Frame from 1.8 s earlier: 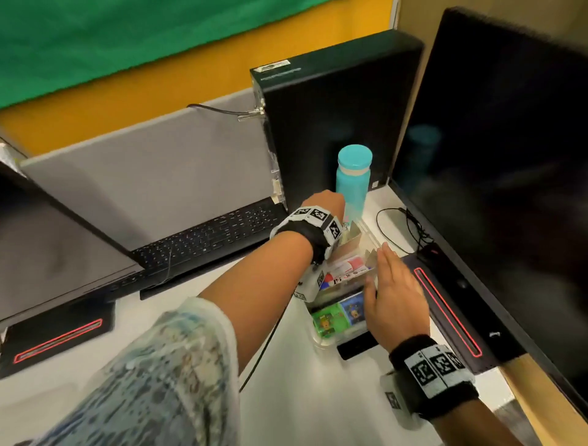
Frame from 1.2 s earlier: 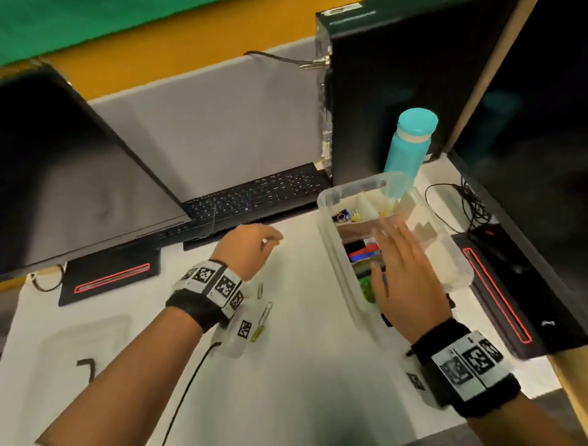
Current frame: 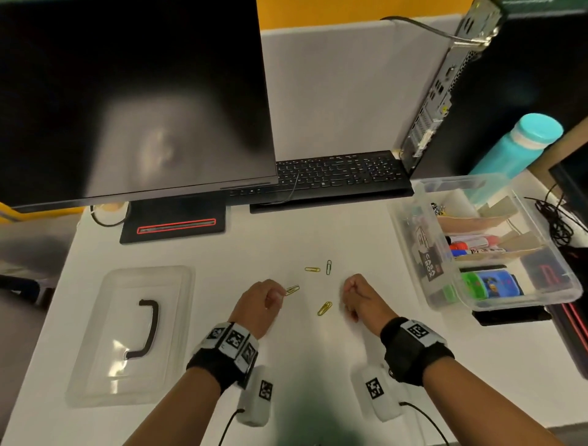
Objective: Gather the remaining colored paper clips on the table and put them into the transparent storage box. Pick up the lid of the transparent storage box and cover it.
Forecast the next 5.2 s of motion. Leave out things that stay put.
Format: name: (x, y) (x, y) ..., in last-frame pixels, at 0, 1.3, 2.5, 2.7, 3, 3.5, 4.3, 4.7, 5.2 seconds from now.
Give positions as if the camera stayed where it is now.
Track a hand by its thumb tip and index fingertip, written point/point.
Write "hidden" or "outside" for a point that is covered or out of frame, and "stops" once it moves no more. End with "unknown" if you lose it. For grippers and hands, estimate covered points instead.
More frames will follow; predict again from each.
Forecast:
left hand: (276, 297)/(284, 295) (295, 283)/(291, 286) (293, 289)/(290, 289) (291, 289)/(288, 286) (295, 287)/(293, 291) (324, 282)/(337, 298) (525, 197)/(503, 192) (503, 205)/(502, 200) (298, 264)/(310, 250)
right hand: (349, 295)/(346, 294) (349, 281)/(344, 285) (318, 262)/(321, 262) (320, 267)/(322, 266) (336, 295)/(339, 288) (483, 191)/(485, 188) (534, 253)/(519, 237) (526, 254)/(524, 233) (463, 245)/(459, 225)

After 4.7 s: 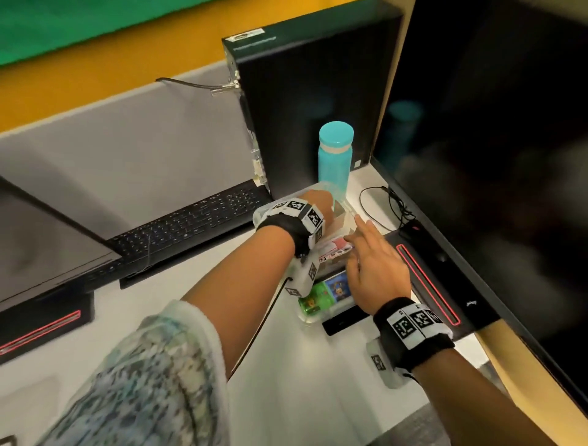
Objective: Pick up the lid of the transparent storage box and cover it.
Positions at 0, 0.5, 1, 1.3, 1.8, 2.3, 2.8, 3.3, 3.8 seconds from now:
transparent box lid with black handle: (23, 418) (23, 418) (23, 418) outside (53, 405) (266, 263) (317, 250) (319, 248) (313, 251)
left hand: (332, 209)/(335, 203) (142, 341)/(155, 321) outside outside outside (215, 286)/(204, 262) (273, 253)/(266, 238) (279, 250)/(262, 231) (318, 349)/(337, 292)
right hand: (349, 253)/(347, 232) (282, 269)/(276, 250) outside/(97, 400) outside/(58, 407) (94, 385)/(101, 334) (319, 250)/(313, 214) (368, 240)/(364, 217) (365, 235)/(359, 216) (359, 236)/(354, 212)

